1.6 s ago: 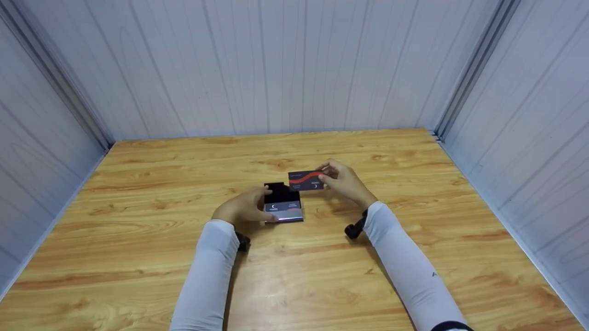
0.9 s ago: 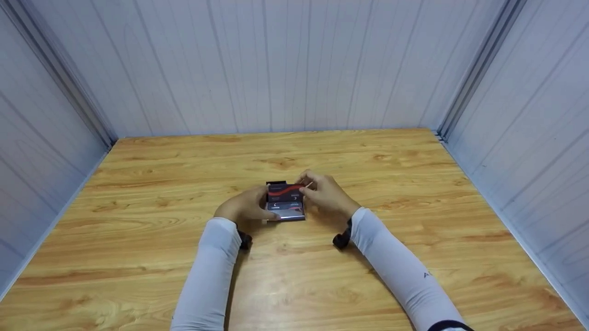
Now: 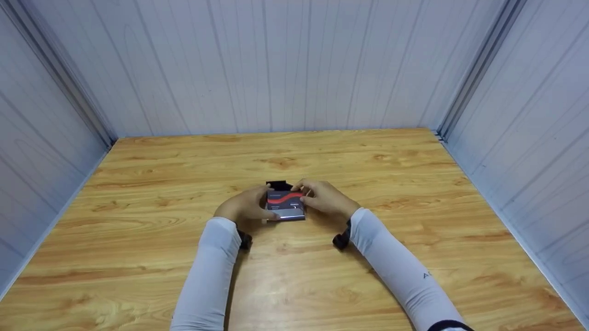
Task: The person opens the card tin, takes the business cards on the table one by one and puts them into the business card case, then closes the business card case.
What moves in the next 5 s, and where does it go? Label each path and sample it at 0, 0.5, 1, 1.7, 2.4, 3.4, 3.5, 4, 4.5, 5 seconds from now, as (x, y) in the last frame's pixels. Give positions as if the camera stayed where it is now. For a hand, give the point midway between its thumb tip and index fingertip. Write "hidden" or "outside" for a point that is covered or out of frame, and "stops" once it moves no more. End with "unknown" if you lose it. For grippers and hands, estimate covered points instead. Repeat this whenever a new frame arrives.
left hand: (275, 201) (275, 200) (275, 200) (275, 199) (272, 190) (268, 177) (270, 178) (272, 181) (273, 185) (278, 199)
right hand: (293, 193) (292, 200) (292, 200) (295, 207) (295, 208) (295, 208) (295, 208) (296, 207) (300, 195) (302, 194)

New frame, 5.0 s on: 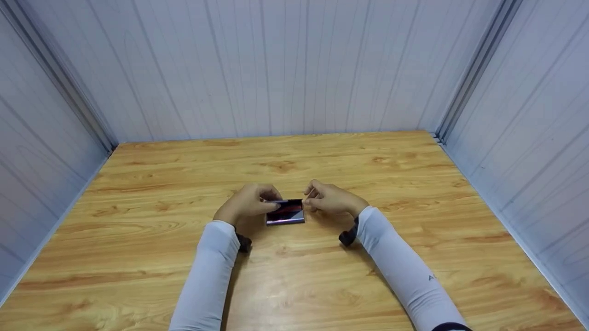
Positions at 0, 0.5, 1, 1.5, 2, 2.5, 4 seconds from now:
dark gray business card case: (284, 211) (287, 212) (286, 212) (286, 213) (284, 213) (284, 213) (304, 213)
left hand: (277, 202) (277, 213) (279, 216) (278, 217) (271, 213) (268, 213) (288, 213)
right hand: (302, 197) (302, 199) (303, 199) (301, 202) (297, 210) (296, 210) (316, 212)

